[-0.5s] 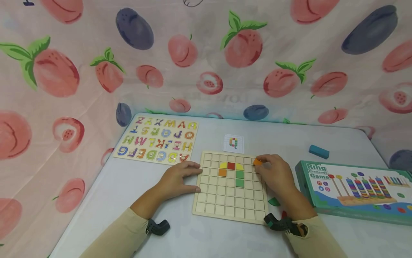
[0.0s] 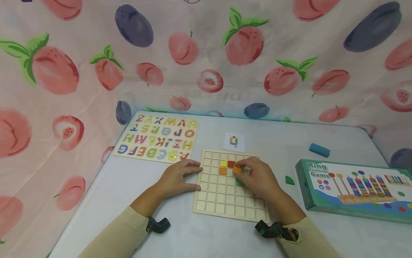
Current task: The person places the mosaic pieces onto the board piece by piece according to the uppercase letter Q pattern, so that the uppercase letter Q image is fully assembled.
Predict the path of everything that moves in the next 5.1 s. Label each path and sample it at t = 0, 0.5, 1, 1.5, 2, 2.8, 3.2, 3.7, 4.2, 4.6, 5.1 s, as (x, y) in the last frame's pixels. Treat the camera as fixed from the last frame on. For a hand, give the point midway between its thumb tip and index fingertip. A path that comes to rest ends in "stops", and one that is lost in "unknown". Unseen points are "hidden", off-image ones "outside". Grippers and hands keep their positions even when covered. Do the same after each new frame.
orange square mosaic piece: (237, 170) (224, 177) stops
green quarter-circle mosaic piece: (275, 200) (275, 200) (275, 200) (275, 200) (275, 200) (275, 200) (275, 200) (274, 200) (272, 200) (271, 199) (268, 193)
right hand: (238, 169) (224, 178) (222, 182) (223, 181) (225, 182) (254, 186) (272, 195) (272, 200) (273, 201) (274, 201) (270, 194)

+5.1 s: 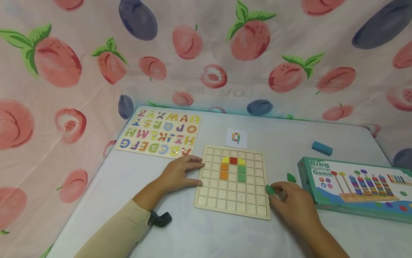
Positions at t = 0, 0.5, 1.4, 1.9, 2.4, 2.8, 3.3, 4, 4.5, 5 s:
green quarter-circle mosaic piece: (270, 190) (248, 184) (224, 184) stops
red square mosaic piece: hidden hidden (293, 215) (293, 215) (293, 215) hidden hidden (292, 215) (291, 216) (274, 206)
right hand: (271, 192) (250, 184) (226, 185) (227, 187) (235, 187) (251, 189) (272, 199) (288, 217) (290, 219) (272, 207)

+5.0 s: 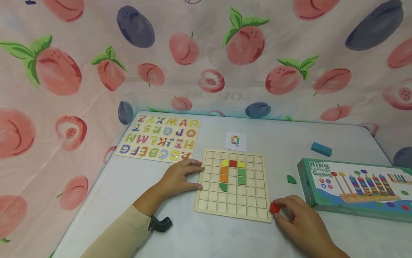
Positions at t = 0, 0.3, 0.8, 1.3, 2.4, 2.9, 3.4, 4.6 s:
red square mosaic piece: (275, 209) (259, 201) (237, 191) (232, 188) stops
green quarter-circle mosaic piece: (291, 180) (291, 180) (291, 180) (291, 180) (291, 180) (289, 179) (278, 183) (273, 189)
right hand: (273, 209) (258, 202) (237, 191) (233, 189) (265, 181) (282, 179) (276, 182) (275, 186)

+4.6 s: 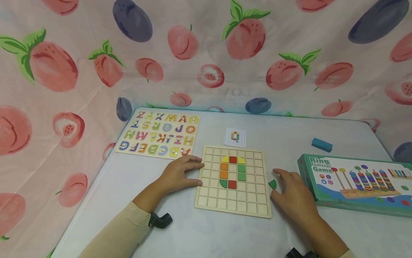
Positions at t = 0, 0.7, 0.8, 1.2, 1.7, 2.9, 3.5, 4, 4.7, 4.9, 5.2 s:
green quarter-circle mosaic piece: (273, 185) (274, 186) (275, 186) (270, 183) (251, 188) (241, 186) stops
dark blue semicircle mosaic piece: (290, 197) (290, 197) (290, 197) (290, 197) (290, 197) (290, 197) (290, 197) (291, 201) (293, 206) (292, 208) (283, 205)
right hand: (275, 182) (272, 187) (273, 187) (267, 183) (249, 188) (242, 189) (243, 187) (263, 189) (289, 206) (289, 208) (283, 206)

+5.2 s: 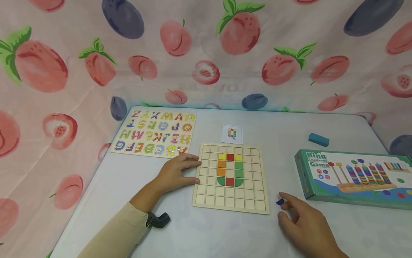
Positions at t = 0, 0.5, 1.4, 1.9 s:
dark blue semicircle mosaic piece: (281, 202) (280, 203) (251, 194) (240, 192)
right hand: (280, 203) (281, 204) (251, 197) (241, 195)

